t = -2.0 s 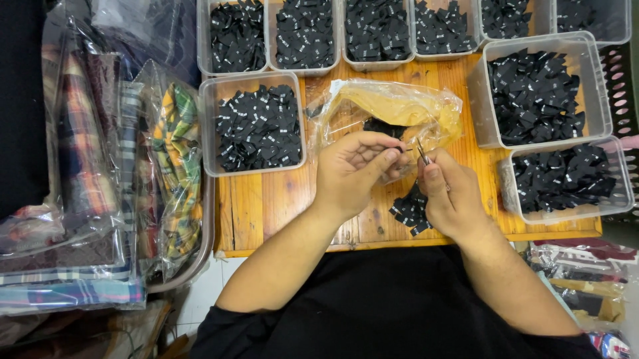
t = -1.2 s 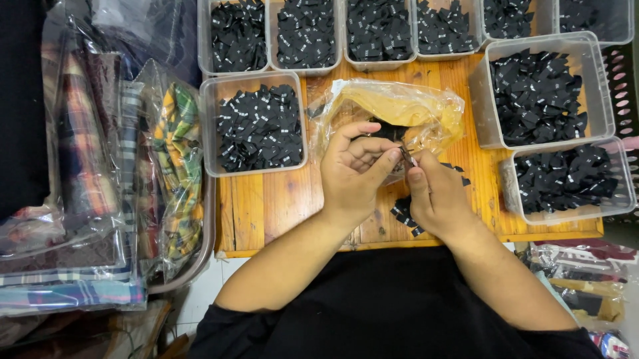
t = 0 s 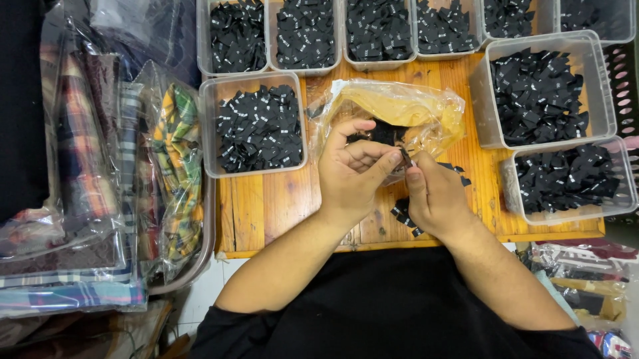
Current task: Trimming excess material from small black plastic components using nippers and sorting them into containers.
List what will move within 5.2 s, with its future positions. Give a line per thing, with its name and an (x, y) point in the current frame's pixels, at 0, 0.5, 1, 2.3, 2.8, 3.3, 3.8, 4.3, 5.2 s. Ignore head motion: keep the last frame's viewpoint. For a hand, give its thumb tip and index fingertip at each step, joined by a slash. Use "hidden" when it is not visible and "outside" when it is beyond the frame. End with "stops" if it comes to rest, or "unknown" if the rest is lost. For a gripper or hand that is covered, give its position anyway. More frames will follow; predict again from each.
pink-handled nippers: (408, 161) (407, 162) (407, 162) (405, 162) (411, 161) (408, 163) (420, 159) (461, 155) (467, 164)
small black size tag: (398, 149) (399, 152) (398, 151) (396, 153) (399, 153) (399, 157) (405, 154) (404, 149) (415, 151)
left hand: (399, 153)/(374, 125) (397, 155)/(372, 123) (398, 156)/(372, 121) (395, 156)/(372, 121) (396, 156)/(375, 123) (400, 160)/(378, 122) (400, 156)/(384, 127) (382, 157)/(388, 128) (406, 160)/(406, 151)
right hand: (416, 168)/(409, 180) (416, 168)/(408, 180) (415, 167)/(410, 180) (414, 167)/(410, 183) (425, 166)/(413, 185) (417, 167)/(413, 183) (429, 162)/(420, 179) (437, 149)/(436, 141) (438, 158)/(445, 142)

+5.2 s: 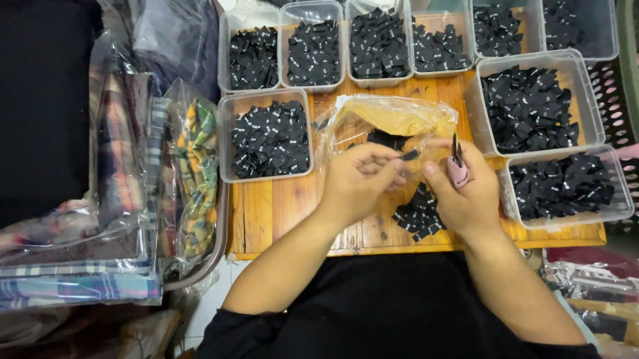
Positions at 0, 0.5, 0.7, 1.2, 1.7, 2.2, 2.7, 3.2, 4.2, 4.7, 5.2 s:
pink-handled nippers: (457, 168) (478, 175) (469, 182) (432, 190) (431, 188) (478, 197) (473, 194) (480, 185) (425, 179) stops
small black size tag: hidden hidden hidden hidden hidden (437, 177) (425, 174) (434, 176) (417, 165) stops
left hand: (401, 163)/(401, 156) (311, 72)/(322, 80) (318, 74)/(303, 57) (346, 105)/(340, 118) (347, 124)/(344, 126) (424, 181)/(432, 162) (419, 176)/(418, 142) (423, 178)/(426, 164) (414, 163)/(417, 159) stops
right hand: (431, 162)/(437, 148) (452, 173)/(469, 141) (453, 180)/(451, 170) (428, 198)/(432, 186) (424, 200)/(428, 192) (439, 186)/(443, 178) (426, 191)/(443, 168) (442, 180)/(444, 176) (434, 186)/(420, 191) (431, 184)/(421, 196) (432, 184)/(422, 198)

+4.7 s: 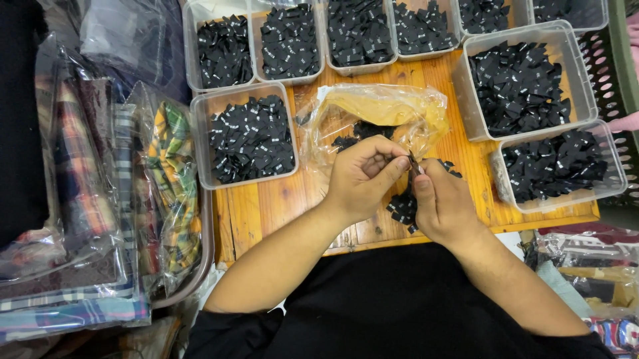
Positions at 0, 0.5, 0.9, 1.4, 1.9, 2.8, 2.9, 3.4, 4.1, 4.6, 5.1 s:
pink-handled nippers: (416, 168) (415, 167) (416, 169) (399, 156) (397, 155) (418, 152) (418, 150) (424, 152) (415, 153) (400, 155) (399, 157)
small black size tag: (409, 158) (409, 157) (411, 161) (390, 145) (388, 144) (366, 123) (367, 123) (384, 135) (379, 133) (390, 143) (391, 144)
left hand: (406, 157)/(408, 152) (407, 159)/(409, 153) (408, 161)/(409, 156) (388, 148)/(391, 151) (386, 145)/(387, 148) (355, 125)/(367, 114) (356, 126)/(367, 115) (383, 135)/(379, 125) (378, 135)/(375, 125) (387, 145)/(373, 125) (387, 146)/(373, 126)
right hand: (424, 174)/(414, 185) (425, 174)/(415, 188) (425, 176)/(417, 188) (410, 159)/(405, 186) (410, 156)/(405, 187) (428, 154)/(416, 184) (428, 155)/(416, 183) (433, 156)/(417, 183) (425, 158)/(409, 182) (408, 162)/(399, 173) (408, 164)/(397, 175)

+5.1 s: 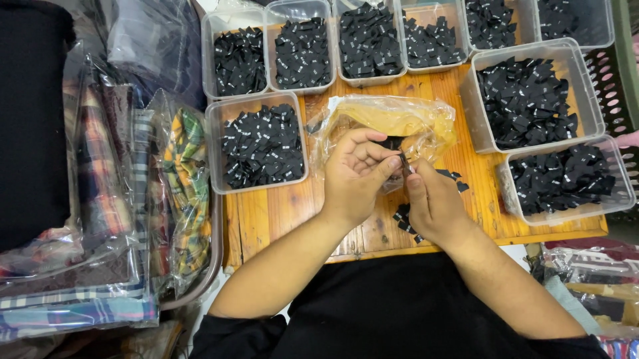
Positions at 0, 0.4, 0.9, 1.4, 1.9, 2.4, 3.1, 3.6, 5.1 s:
pink-handled nippers: (407, 168) (407, 167) (407, 167) (404, 167) (400, 165) (408, 161) (407, 164) (410, 162) (423, 163)
left hand: (397, 157)/(383, 138) (398, 158)/(380, 137) (398, 160)/(379, 133) (394, 157)/(375, 137) (388, 154)/(371, 138) (391, 153)/(374, 137) (398, 158)/(380, 136) (395, 155)/(378, 137) (349, 52)/(344, 12)
right hand: (417, 175)/(405, 186) (417, 173)/(407, 186) (414, 171)/(409, 186) (415, 170)/(410, 190) (410, 168)/(407, 194) (420, 163)/(414, 194) (416, 168)/(413, 188) (420, 165)/(414, 189) (433, 173)/(421, 176)

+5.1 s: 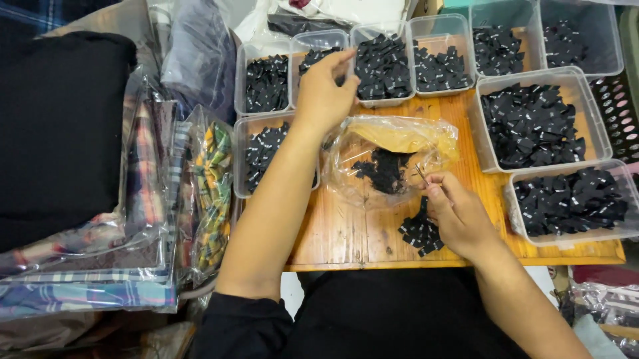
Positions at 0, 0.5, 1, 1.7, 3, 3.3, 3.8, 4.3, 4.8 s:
pink-handled nippers: (424, 178) (448, 177) (440, 182) (439, 182) (440, 200) (441, 199) (426, 184) (408, 191) (404, 190)
small black size tag: hidden hidden hidden hidden (412, 205) (415, 201) (396, 177) (394, 181) (393, 183)
left hand: (356, 78)/(353, 45) (417, 230)/(422, 216) (415, 236)/(418, 235) (412, 231)/(410, 233) (413, 214)/(410, 201) (409, 206)/(411, 196) (394, 180)/(395, 169) (390, 179)/(392, 175) (391, 182)/(393, 177)
right hand: (432, 188)/(422, 191) (455, 183)/(434, 185) (448, 187)/(430, 190) (447, 188)/(427, 194) (419, 205)/(420, 202) (421, 202)/(420, 200) (435, 191)/(417, 199) (414, 196)/(406, 205) (410, 197)/(405, 206)

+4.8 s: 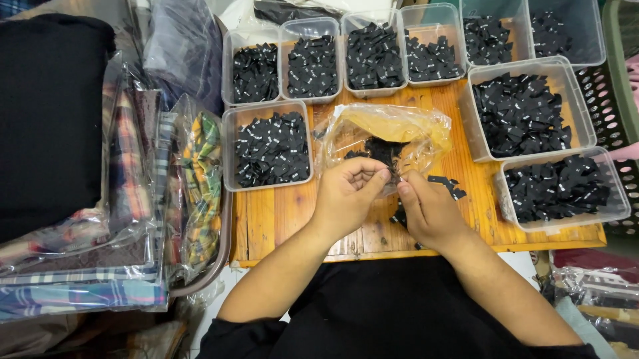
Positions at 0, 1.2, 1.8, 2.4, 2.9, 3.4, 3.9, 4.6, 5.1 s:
pink-handled nippers: (399, 178) (399, 179) (404, 179) (399, 180) (410, 171) (409, 170) (401, 179) stops
left hand: (387, 169)/(389, 165) (387, 171)/(389, 166) (386, 170)/(388, 167) (387, 170)/(388, 167) (386, 175)/(386, 155) (376, 165)/(374, 157) (378, 168)/(380, 156) (380, 166)/(381, 162) (382, 167)/(382, 164)
right hand: (405, 184)/(400, 195) (405, 182)/(402, 198) (409, 181)/(403, 197) (404, 183)/(404, 198) (421, 176)/(410, 194) (422, 176)/(411, 198) (406, 182)/(398, 192) stops

